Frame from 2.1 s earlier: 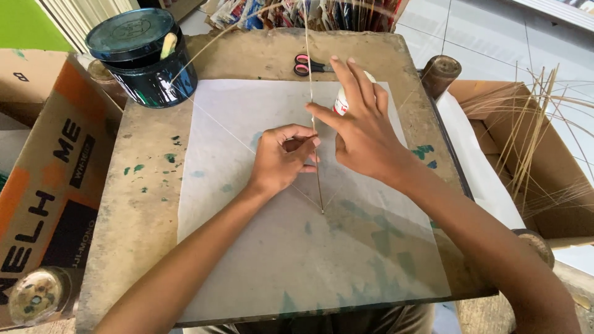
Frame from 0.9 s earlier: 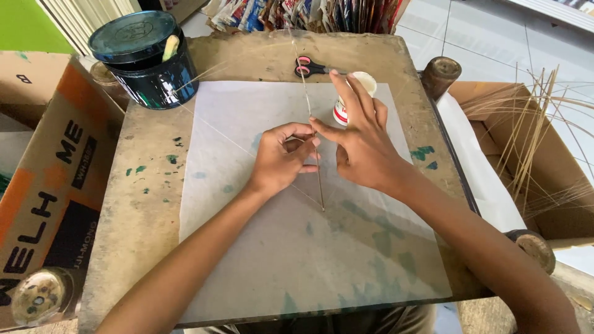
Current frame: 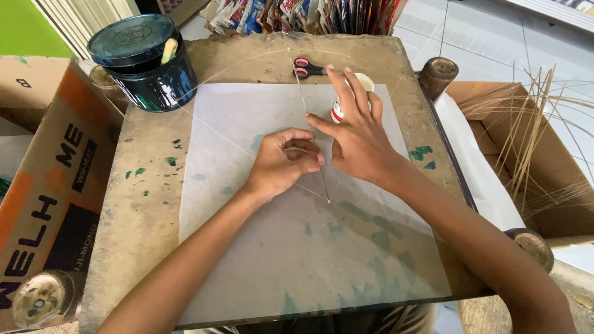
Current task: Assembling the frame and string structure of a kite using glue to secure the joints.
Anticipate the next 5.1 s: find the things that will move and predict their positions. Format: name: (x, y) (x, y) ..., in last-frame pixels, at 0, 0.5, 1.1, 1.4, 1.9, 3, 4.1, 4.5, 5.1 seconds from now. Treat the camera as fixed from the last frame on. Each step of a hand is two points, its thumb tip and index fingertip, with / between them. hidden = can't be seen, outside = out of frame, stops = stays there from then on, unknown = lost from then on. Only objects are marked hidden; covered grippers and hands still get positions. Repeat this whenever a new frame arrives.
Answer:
left hand: (317, 164)/(316, 140) (322, 172)/(318, 138) (320, 172)/(323, 157) (322, 173)/(324, 160) (323, 172)/(322, 166) (321, 173)/(321, 163) (328, 175)/(321, 166) (321, 171)/(322, 169) (324, 168)/(320, 167)
right hand: (341, 141)/(306, 119) (341, 141)/(309, 119) (344, 132)/(308, 111) (352, 157)/(319, 149) (350, 160)/(317, 149) (346, 116)/(360, 91) (335, 122)/(353, 97) (339, 127)/(357, 100) (355, 122)/(356, 88)

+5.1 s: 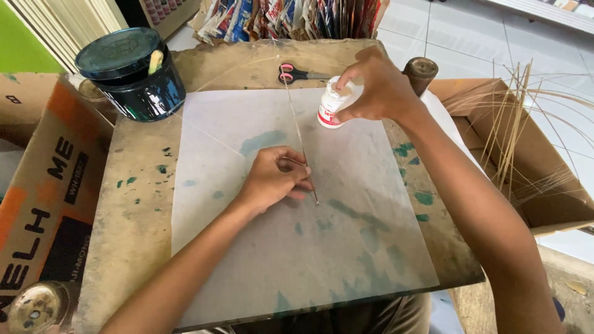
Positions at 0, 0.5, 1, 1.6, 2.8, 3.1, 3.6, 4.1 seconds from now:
left hand: (310, 169)/(307, 167) (319, 184)/(308, 167) (316, 190)/(314, 176) (306, 194)/(305, 178) stops
right hand: (338, 123)/(338, 90) (346, 121)/(351, 93) (320, 167)/(312, 148) (328, 153)/(335, 115) (316, 167)/(300, 152) (316, 168)/(297, 155) (317, 166)/(299, 151) (322, 168)/(305, 156)

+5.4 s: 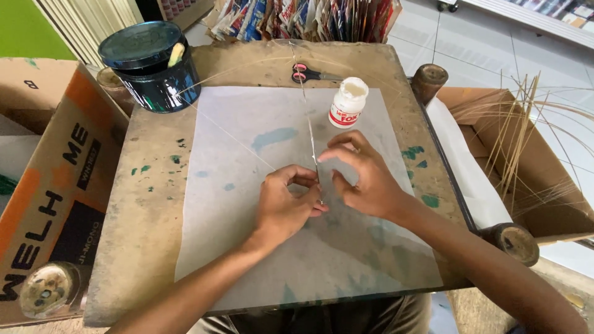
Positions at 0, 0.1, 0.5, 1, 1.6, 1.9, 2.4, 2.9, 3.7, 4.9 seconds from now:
left hand: (321, 188)/(320, 180) (320, 188)/(319, 179) (320, 188)/(319, 180) (319, 188)/(318, 179) (321, 188)/(320, 179) (321, 188)/(322, 177) (320, 189)/(320, 179) (319, 188)/(320, 179) (318, 189)/(319, 179) (317, 189)/(299, 175)
right hand: (334, 171)/(316, 156) (332, 167)/(313, 148) (336, 171)/(318, 162) (332, 156)/(315, 134) (331, 168)/(312, 161) (336, 173)/(312, 164) (339, 168)/(314, 151) (346, 159)/(318, 131) (350, 174)/(320, 164) (345, 152)/(310, 130)

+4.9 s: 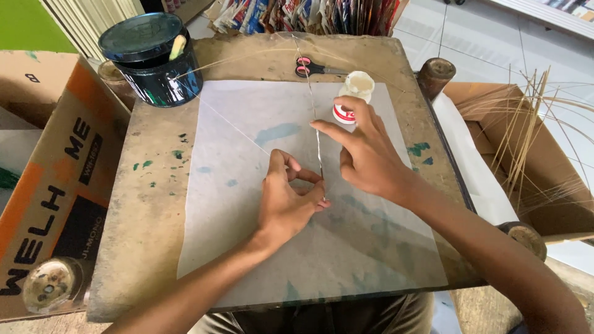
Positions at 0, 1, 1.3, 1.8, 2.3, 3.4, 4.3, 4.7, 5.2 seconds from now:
left hand: (320, 186)/(302, 172) (321, 185)/(302, 175) (321, 187)/(301, 177) (321, 187)/(301, 179) (322, 186)/(302, 180) (320, 196)/(299, 177) (320, 201)/(298, 178) stops
right hand: (350, 149)/(314, 125) (350, 172)/(318, 166) (346, 159)/(320, 154) (344, 165)/(327, 158) (348, 170)/(326, 163) (365, 191)/(324, 190) (362, 185)/(322, 181) (359, 183)/(316, 175) (346, 147)/(318, 139)

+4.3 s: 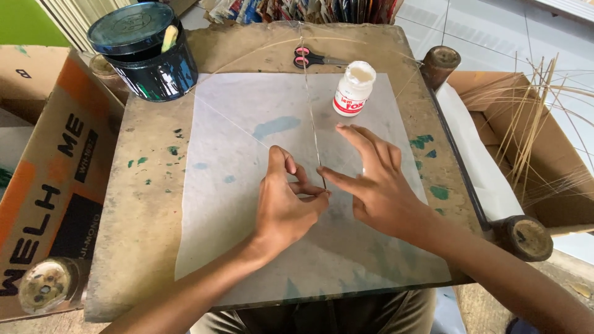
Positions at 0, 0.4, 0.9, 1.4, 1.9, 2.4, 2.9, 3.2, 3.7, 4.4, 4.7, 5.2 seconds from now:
bamboo and string kite frame: (309, 100) (309, 100) (308, 98) (308, 99) (308, 98) (312, 97) (326, 96) (335, 98) (334, 95) (334, 90) (326, 73) (315, 72)
left hand: (320, 197)/(296, 173) (316, 198)/(294, 174) (317, 199)/(298, 177) (318, 200)/(298, 177) (312, 200)/(295, 179) (324, 194)/(304, 177) (340, 184)/(315, 172) (347, 192)/(332, 168) (345, 190)/(332, 167) (335, 180)/(322, 159) (327, 168)/(313, 149) (319, 159)/(300, 141)
right hand: (364, 179)/(322, 176) (361, 178)/(315, 170) (347, 141)/(317, 132) (356, 171)/(322, 163) (356, 144)/(317, 134) (341, 181)/(332, 145) (348, 179)/(344, 147) (349, 178)/(349, 148) (343, 178)/(345, 147) (337, 167)/(338, 140) (342, 146)/(342, 125) (347, 103)/(357, 87)

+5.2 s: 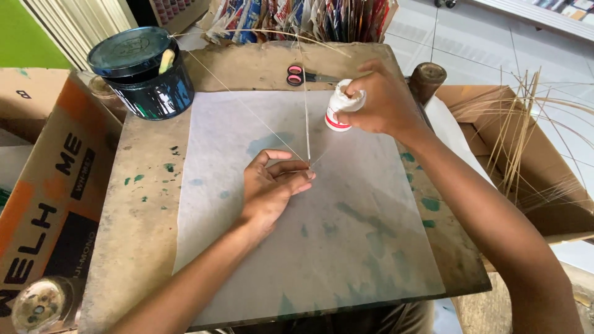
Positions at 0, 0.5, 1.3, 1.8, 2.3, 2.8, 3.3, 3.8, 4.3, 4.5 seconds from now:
right hand: (338, 120)/(348, 105) (337, 126)/(349, 115) (343, 112)/(347, 92) (344, 112)/(344, 95) (351, 119)/(353, 104) (353, 119)/(351, 99) (352, 122)/(354, 101) (353, 124)/(356, 99) (348, 129)/(348, 101) (330, 176)/(311, 160)

